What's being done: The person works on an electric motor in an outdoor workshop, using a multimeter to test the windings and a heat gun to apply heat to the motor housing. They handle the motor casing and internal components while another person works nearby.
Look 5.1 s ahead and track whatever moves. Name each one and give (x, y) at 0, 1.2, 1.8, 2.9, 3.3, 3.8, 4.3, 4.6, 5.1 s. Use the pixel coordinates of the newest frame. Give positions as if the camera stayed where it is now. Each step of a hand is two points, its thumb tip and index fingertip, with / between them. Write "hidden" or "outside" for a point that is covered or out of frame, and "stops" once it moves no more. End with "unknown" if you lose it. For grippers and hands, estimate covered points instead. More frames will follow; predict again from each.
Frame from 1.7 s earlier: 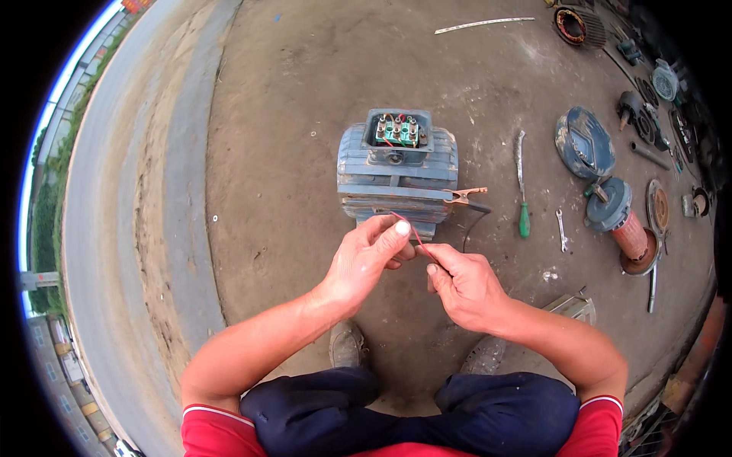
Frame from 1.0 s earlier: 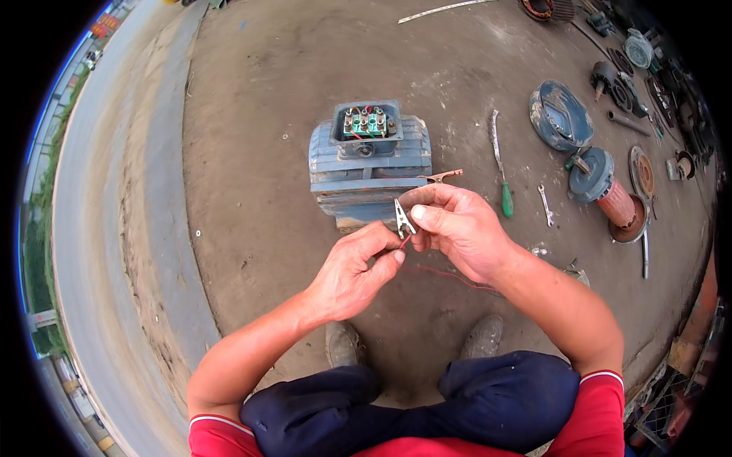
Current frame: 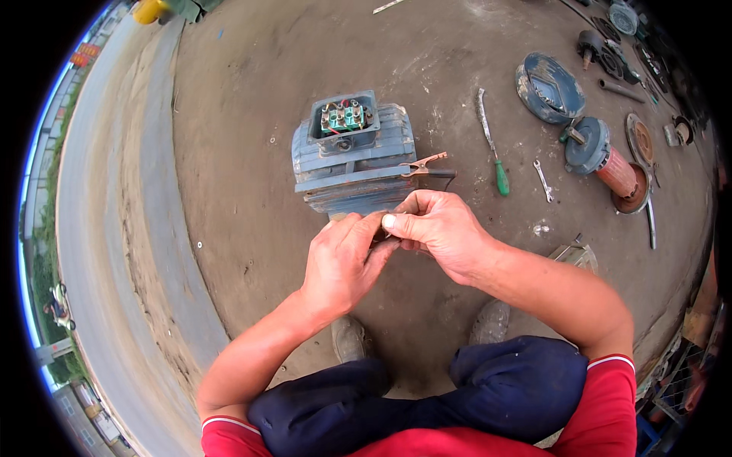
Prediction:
analog insulation tester: (575, 258) (575, 258) (575, 258) (575, 258) (578, 270) (542, 233) (557, 236) (545, 232) (537, 235)
red test lead with silver alligator clip: (385, 232) (321, 111) (323, 111) (332, 111) stops
left hand: (385, 245)/(382, 219) (316, 116)/(307, 121) (319, 116)/(309, 122) (436, 239)/(452, 218) (433, 276)/(447, 256) (455, 288)/(462, 275) (527, 256)/(529, 236) (507, 231)/(492, 224) (523, 267)/(509, 264)
right hand: (388, 219)/(394, 222) (434, 192)/(430, 153) (433, 196)/(429, 159) (580, 286)/(593, 252) (574, 293)/(558, 269) (517, 260)/(539, 214) (538, 276)/(541, 260) (529, 286)/(545, 267) (512, 284)/(516, 277)

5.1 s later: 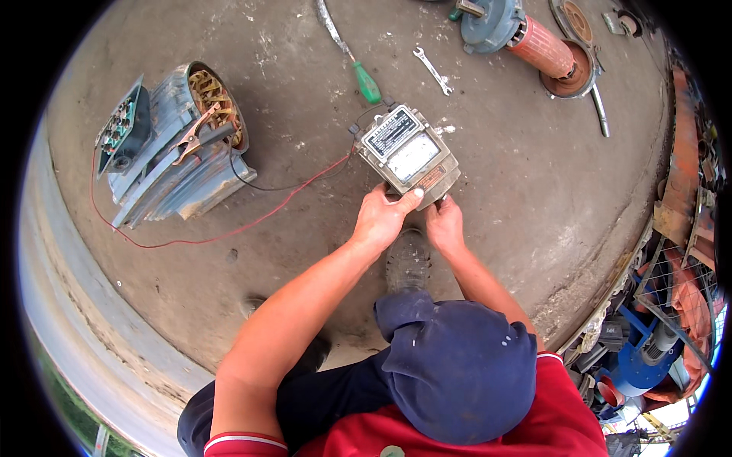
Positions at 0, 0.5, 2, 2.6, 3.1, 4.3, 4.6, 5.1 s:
analog insulation tester: (407, 155) (423, 156) (413, 156) (409, 155) (423, 157) (392, 164) (382, 170) (317, 205)
red test lead with silver alligator clip: (102, 137) (102, 137) (102, 137) (102, 137) (102, 137) (102, 137) (113, 123) (105, 135)
left hand: (420, 189)/(407, 187) (420, 192)/(405, 186) (415, 192)/(402, 185) (414, 194)/(401, 188) (417, 191)/(402, 185) (248, 144)/(239, 140) (110, 126)/(107, 138) (97, 134)/(92, 149)
right hand: (423, 205)/(427, 195) (439, 193)/(441, 188) (431, 205)/(434, 190) (445, 201)/(448, 196) (447, 186)/(452, 180) (450, 199)/(452, 187) (453, 190)/(454, 179) (470, 172)/(472, 160)

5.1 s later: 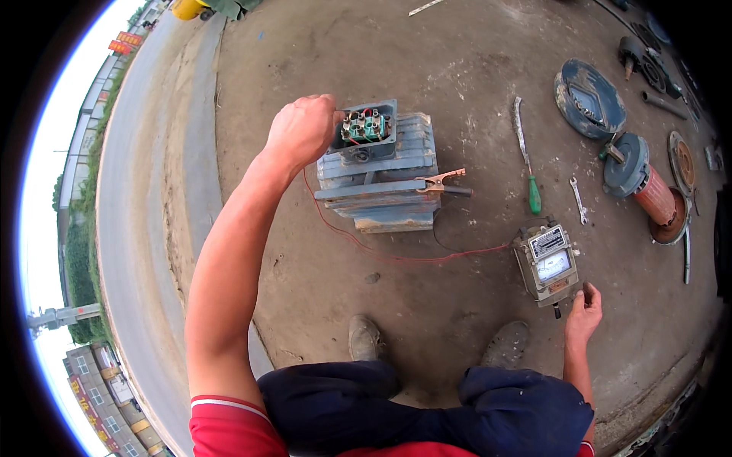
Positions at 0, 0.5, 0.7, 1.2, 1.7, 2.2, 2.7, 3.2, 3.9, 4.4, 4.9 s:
blue electric motor housing: (379, 167) (379, 167) (379, 167) (379, 167) (379, 167) (379, 167) (379, 167) (379, 167) (391, 161) (421, 172) (449, 172)
analog insulation tester: (547, 263) (547, 263) (547, 263) (547, 263) (543, 263) (545, 254) (566, 292) (610, 321) (590, 330) stops
red test lead with silver alligator clip: (339, 119) (433, 286) (446, 290) (435, 237) (404, 254) (422, 270) (598, 311) (598, 311) hidden hidden hidden
black test lead with copper clamp: (443, 183) (443, 183) (441, 183) (481, 239) (429, 285) (437, 297) (630, 268) stops
left hand: (340, 114)/(324, 120) (427, 285)/(415, 296) (435, 289)/(427, 300) (437, 255)/(431, 250) (429, 272)/(422, 275) (451, 296)/(451, 288) (653, 347)/(664, 310) (406, 248)/(412, 214) (331, 150)/(355, 160) (392, 172)/(390, 183) (412, 245)/(411, 204)
right hand: (580, 292)/(584, 282) (467, 210)/(460, 165) (457, 199)/(454, 170) (475, 260)/(483, 225) (545, 246)/(555, 224) (532, 286)/(568, 247) (568, 308)/(589, 296) (613, 330)/(636, 330) (396, 212)/(387, 186) (485, 225)/(474, 210) (531, 243)/(514, 211)

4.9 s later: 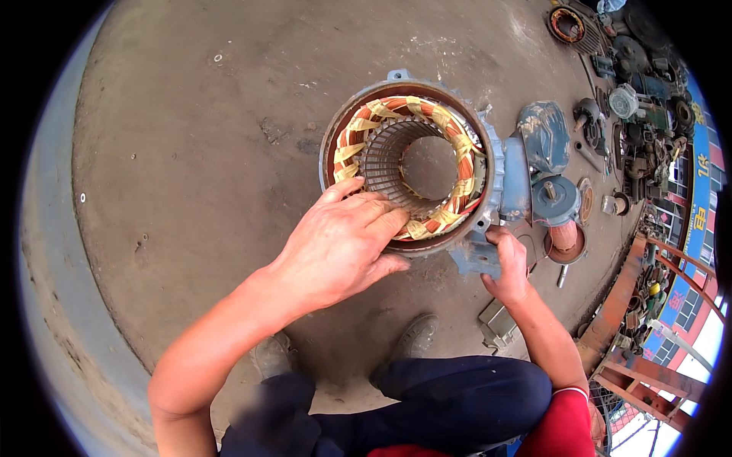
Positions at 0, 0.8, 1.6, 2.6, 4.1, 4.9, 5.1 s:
blue electric motor housing: (421, 167) (418, 167) (452, 155) (399, 156) (382, 131) (392, 113) (386, 114)
left hand: (394, 269)/(406, 216) (332, 166)/(332, 129) (355, 156)/(366, 132) (334, 135)/(318, 111) (393, 284)/(390, 257) (390, 268)/(392, 242) (388, 272)/(392, 243)
right hand: (484, 263)/(486, 236) (489, 249)/(485, 232) (500, 235)/(499, 227) (447, 248)/(453, 231) (484, 195)/(484, 181) (499, 153)/(502, 128) (494, 154)/(494, 129)

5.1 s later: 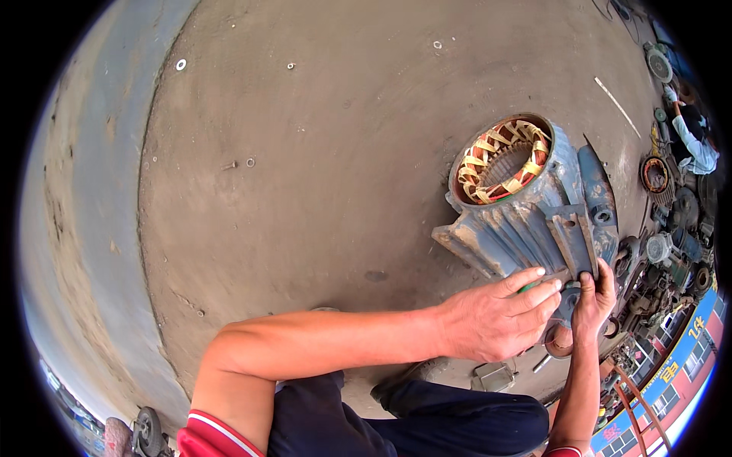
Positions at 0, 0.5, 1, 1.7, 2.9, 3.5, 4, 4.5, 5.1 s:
blue electric motor housing: (528, 194) (527, 194) (528, 198) (527, 197) (546, 261) (539, 229) (539, 173) (540, 143) (543, 150)
left hand: (525, 335)/(538, 319) (509, 292)/(523, 280) (490, 151)/(471, 130) (470, 129)/(469, 115) (502, 277)/(533, 203) (518, 250)/(537, 230) (587, 80)/(581, 70) (564, 44)/(563, 41) (562, 51)/(566, 48)
right hand: (584, 275)/(593, 259) (577, 275)/(588, 259) (575, 280)/(586, 264) (579, 280)/(588, 266) (518, 323)/(524, 315) (525, 289)/(530, 247) (604, 218)/(585, 199) (598, 203)/(594, 179) (583, 209)/(589, 180)

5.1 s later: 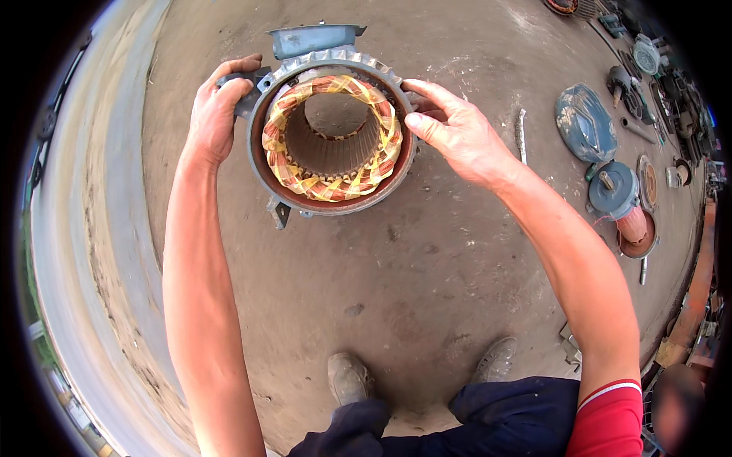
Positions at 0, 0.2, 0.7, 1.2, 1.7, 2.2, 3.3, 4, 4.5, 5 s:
blue electric motor housing: (332, 128) (329, 130) (331, 127) (339, 118) (339, 130) (368, 202) (370, 177) (362, 186) stops
left hand: (245, 82)/(259, 64) (242, 88)/(257, 67) (247, 81)/(261, 61) (256, 73)/(265, 57) (251, 90)/(263, 73) (294, 287)/(280, 257) (273, 257)/(275, 205) (479, 391)/(450, 382) (324, 274)/(327, 257) (281, 218)/(284, 203)
right hand: (406, 119)/(403, 87) (400, 144)/(401, 90) (401, 139)/(409, 84) (405, 128)/(414, 75) (410, 145)/(417, 95) (435, 261)/(429, 225) (424, 264)/(422, 226) (392, 401)/(379, 393) (430, 318)/(419, 281) (413, 236)/(397, 186)

